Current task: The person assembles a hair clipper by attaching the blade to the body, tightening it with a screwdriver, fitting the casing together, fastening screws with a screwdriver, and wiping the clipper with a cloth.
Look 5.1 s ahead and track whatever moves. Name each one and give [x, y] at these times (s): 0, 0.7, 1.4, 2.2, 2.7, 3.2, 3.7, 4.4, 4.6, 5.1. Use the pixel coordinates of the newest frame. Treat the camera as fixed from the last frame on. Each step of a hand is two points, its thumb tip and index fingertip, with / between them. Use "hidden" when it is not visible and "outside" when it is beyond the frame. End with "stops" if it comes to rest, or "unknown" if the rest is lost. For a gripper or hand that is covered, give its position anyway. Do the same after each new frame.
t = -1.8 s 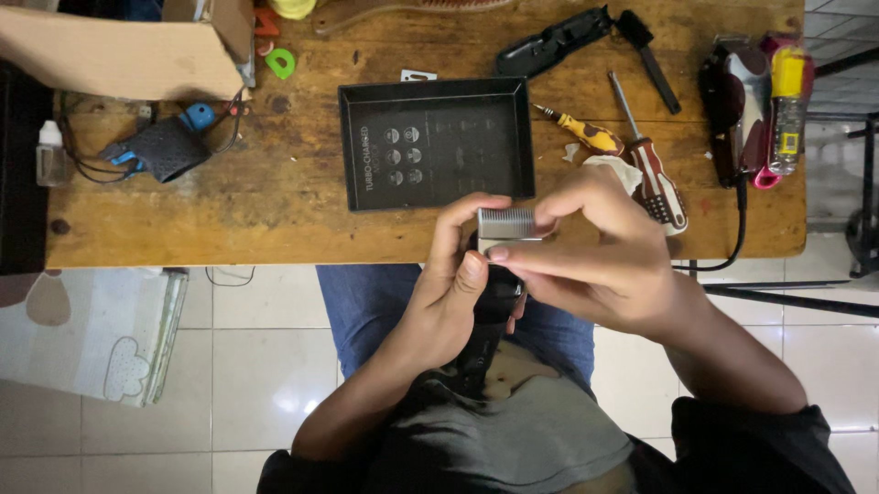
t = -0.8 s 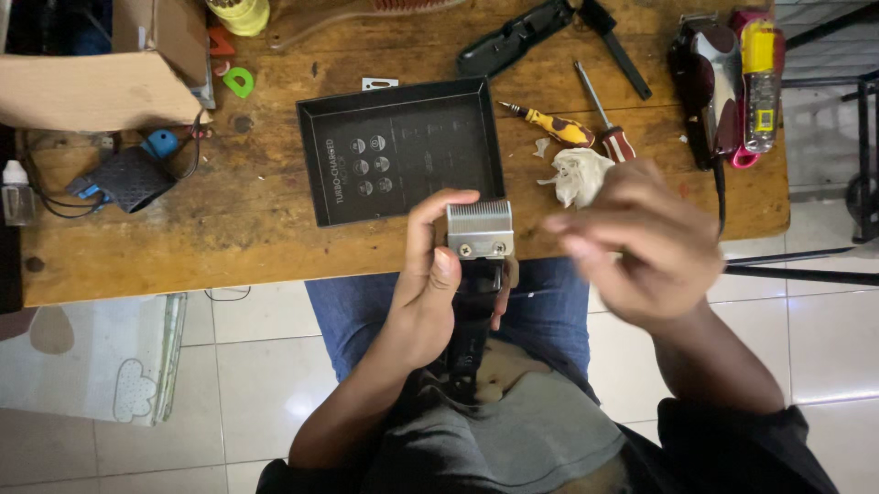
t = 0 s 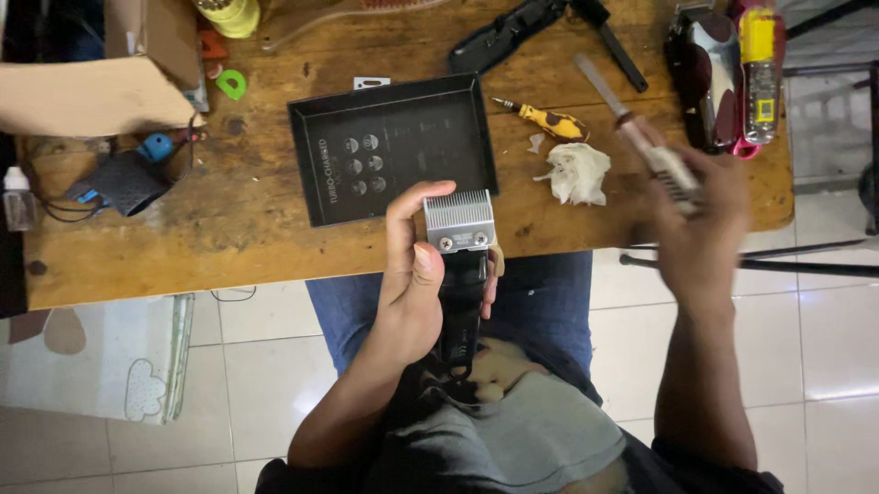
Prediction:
black hair clipper with silver blade: [463, 281] [457, 280] [453, 283] [455, 274] [459, 270] [452, 258] [446, 256] [448, 260] [447, 259] [462, 265]
American flag screwdriver: [651, 151] [715, 301] [678, 285] [675, 254] [683, 268] [666, 247] [657, 249] [665, 257] [655, 253] [690, 271]
left hand: [422, 249]/[446, 189] [438, 247]/[448, 190] [429, 253]/[444, 194] [440, 247]/[450, 193] [449, 252]/[456, 199] [473, 257]/[452, 193] [485, 261]/[445, 191] [489, 264]/[451, 192] [487, 263]/[447, 193] [499, 273]/[463, 196]
right hand: [656, 191]/[676, 159] [837, 314]/[782, 276] [790, 289]/[727, 278] [755, 203]/[671, 234] [827, 236]/[711, 209] [766, 276]/[723, 173] [757, 284]/[713, 162] [797, 301]/[704, 181] [792, 306]/[706, 177] [787, 307]/[731, 181]

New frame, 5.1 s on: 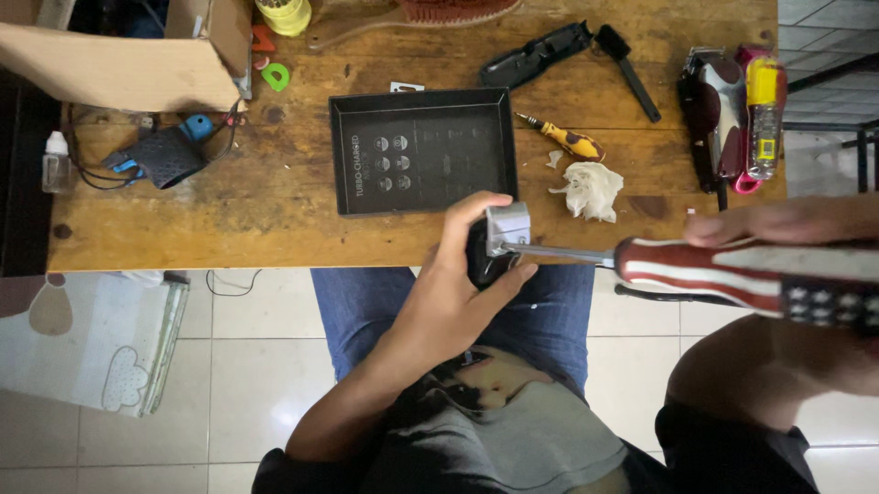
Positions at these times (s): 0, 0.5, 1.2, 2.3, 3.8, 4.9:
black hair clipper with silver blade: [492, 258] [489, 254] [465, 247] [561, 231] [432, 200] [430, 176]
American flag screwdriver: [714, 272] [699, 269] [813, 168] [651, 187] stops
maroon clipper casing cover: [536, 55] [536, 55] [536, 55] [536, 55] [532, 50] [561, 131]
left hand: [526, 269]/[499, 194] [524, 264]/[497, 190] [502, 240]/[452, 169] [581, 223]/[549, 165] [454, 199]/[456, 145] [457, 173]/[450, 133]
right hand: [806, 302]/[755, 192] [796, 306]/[765, 203] [848, 213]/[873, 187] [573, 292]/[560, 229] [567, 59]/[542, 17] [582, 166]/[584, 119]

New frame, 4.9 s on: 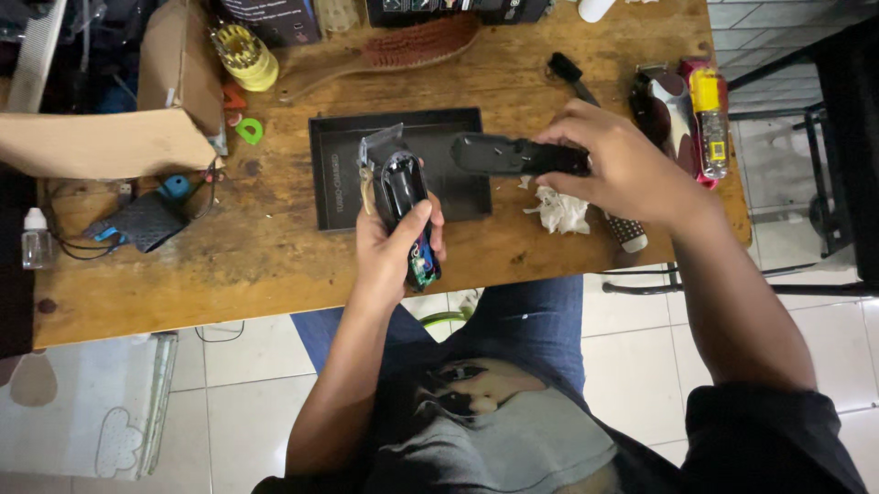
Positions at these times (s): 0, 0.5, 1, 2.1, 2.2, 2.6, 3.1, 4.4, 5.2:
black hair clipper with silver blade: [404, 209] [394, 212] [403, 237] [391, 245] [390, 245] [421, 247] [417, 252] [391, 240] [393, 243]
maroon clipper casing cover: [519, 155] [520, 219] [499, 222] [485, 233] [499, 233] [460, 239] [456, 246] [402, 241] [405, 243]
left hand: [429, 204]/[417, 167] [416, 201]/[402, 167] [426, 226]/[424, 224] [400, 232]/[412, 229] [386, 235]/[409, 225] [453, 251]/[458, 223] [462, 263]/[447, 220] [364, 254]/[399, 205] [365, 259]/[409, 211]
right hand: [543, 185]/[539, 142] [549, 244]/[542, 202] [523, 244]/[512, 203] [527, 258]/[511, 239] [536, 256]/[536, 233] [483, 269]/[495, 264] [480, 339]/[480, 263] [447, 298]/[446, 253] [446, 302]/[443, 254]

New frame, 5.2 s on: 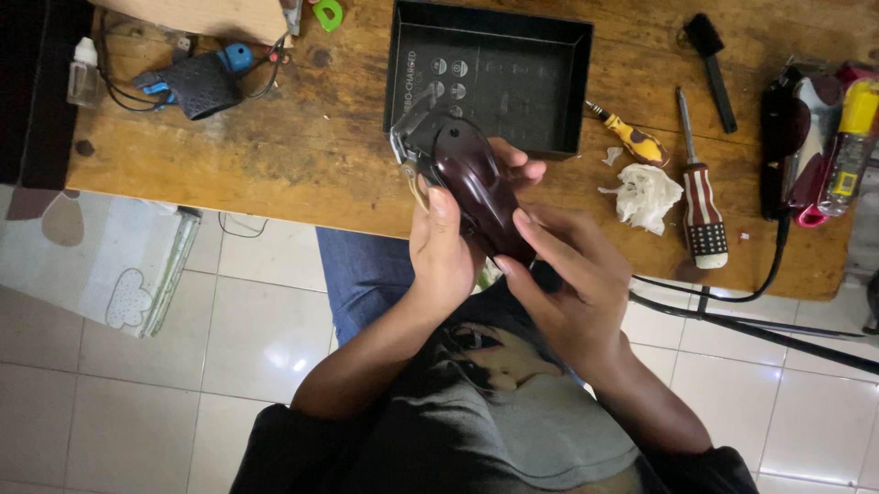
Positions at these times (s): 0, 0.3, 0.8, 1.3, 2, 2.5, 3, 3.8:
black hair clipper with silver blade: [464, 185] [461, 192] [462, 215] [399, 215] [399, 210] [360, 209] [351, 204] [369, 210]
maroon clipper casing cover: [479, 189] [473, 199] [470, 225] [403, 225] [404, 218] [366, 217] [356, 213] [375, 216]
small yellow screwdriver: [630, 136] [630, 136] [630, 136] [630, 136] [615, 142] [644, 189] [507, 187] [502, 190]
left hand: [433, 195]/[489, 154] [433, 202]/[473, 144] [498, 237]/[500, 176] [442, 238]/[425, 178] [450, 232]/[426, 167] [413, 225]/[391, 186] [402, 225]/[379, 168] [422, 233]/[397, 173]
right hand: [498, 265]/[516, 213] [488, 276]/[510, 230] [496, 290]/[500, 243] [507, 265]/[509, 247] [624, 160]/[635, 138] [646, 177]/[655, 156] [500, 188]/[504, 168] [488, 189]/[501, 168]

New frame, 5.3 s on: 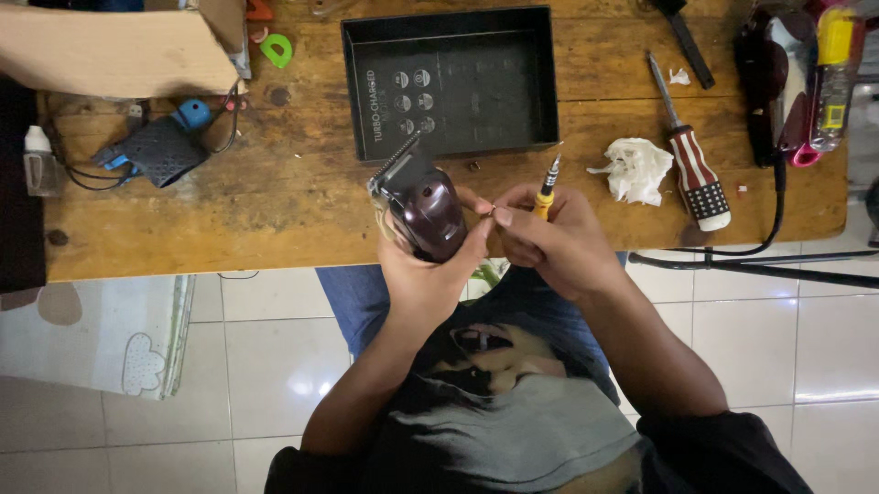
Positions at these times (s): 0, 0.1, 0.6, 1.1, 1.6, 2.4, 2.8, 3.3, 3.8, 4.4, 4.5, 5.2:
black hair clipper with silver blade: [422, 213] [421, 210] [390, 209] [394, 214] [399, 213] [404, 212] [452, 224] [461, 225] [468, 226] [468, 223] [464, 218] [493, 219]
maroon clipper casing cover: [433, 217] [432, 216] [397, 216] [399, 221] [406, 221] [411, 219] [464, 231] [471, 234] [478, 236] [480, 233] [476, 229] [503, 230]
small yellow screwdriver: [544, 200] [542, 205] [556, 240] [566, 252] [570, 250] [612, 231] [658, 263] [628, 261] [623, 265] [602, 237] stops
tiny casing screw: [492, 210] [491, 211] [473, 220] [479, 230] [482, 230] [509, 220] [511, 222] [490, 211] [493, 212] [502, 203] [497, 197] [531, 206]
left hand: [488, 227]/[463, 200] [486, 223]/[462, 199] [459, 225]/[411, 163] [463, 232]/[414, 166] [469, 230]/[421, 166] [472, 230]/[432, 175] [509, 248]/[482, 225] [517, 252]/[490, 228] [522, 254]/[497, 229] [508, 244]/[475, 206] [508, 241]/[474, 206] [521, 242]/[482, 184]
right hand: [505, 214]/[496, 217] [505, 216]/[495, 219] [536, 256]/[530, 209] [543, 262]/[538, 230] [556, 262]/[556, 227] [609, 238]/[626, 220] [642, 269]/[692, 255] [595, 267]/[658, 255] [585, 269]/[646, 257] [598, 265]/[613, 222] [603, 264]/[621, 223] [617, 236]/[622, 232]

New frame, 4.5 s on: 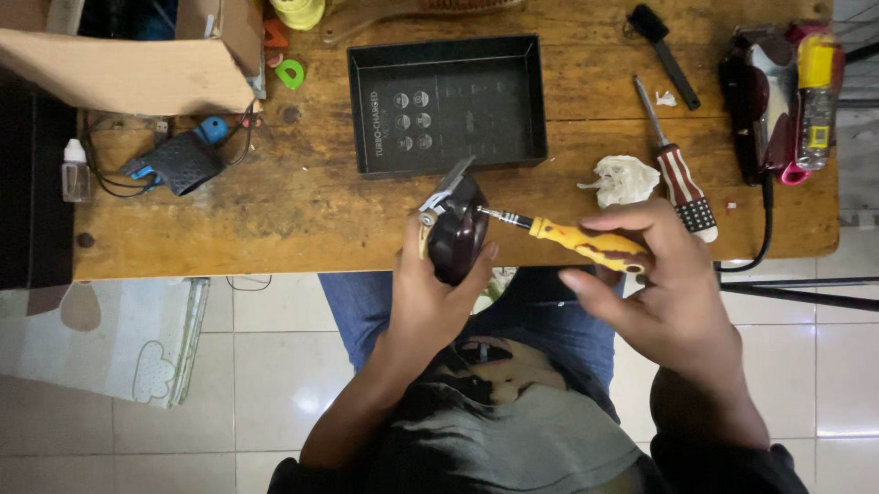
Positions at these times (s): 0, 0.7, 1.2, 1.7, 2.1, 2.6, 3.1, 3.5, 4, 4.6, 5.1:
black hair clipper with silver blade: [453, 229] [480, 230] [480, 227] [486, 230] [478, 230] [473, 222] [462, 226] [466, 236] [446, 239] [403, 240] [381, 234]
maroon clipper casing cover: [464, 240] [489, 241] [491, 239] [494, 241] [486, 240] [482, 234] [469, 239] [475, 247] [451, 245] [405, 246] [385, 243]
small yellow screwdriver: [571, 239] [575, 246] [577, 252] [587, 249] [570, 247] [540, 234] [555, 241] [537, 243] [567, 242] [572, 204] [517, 186]
tiny casing screw: [481, 209] [515, 219] [516, 214] [525, 219] [510, 219] [502, 210] [500, 213] [495, 223] [468, 219] [401, 197] [376, 198]
left hand: [494, 251]/[463, 219] [506, 251]/[469, 198] [500, 253]/[466, 194] [496, 254]/[468, 194] [477, 255]/[459, 193] [463, 257]/[450, 185] [463, 255]/[443, 190] [457, 268]/[443, 198] [479, 272]/[466, 222] [436, 260]/[428, 204] [416, 258]/[405, 207]
right hand: [579, 269]/[594, 232] [597, 247]/[600, 242] [566, 260]/[583, 246] [560, 256]/[588, 239] [552, 251]/[567, 242] [549, 231]/[555, 236] [537, 246]/[549, 225] [541, 239]/[538, 249] [573, 247]/[559, 235] [559, 214]/[584, 191] [511, 195]/[528, 175]

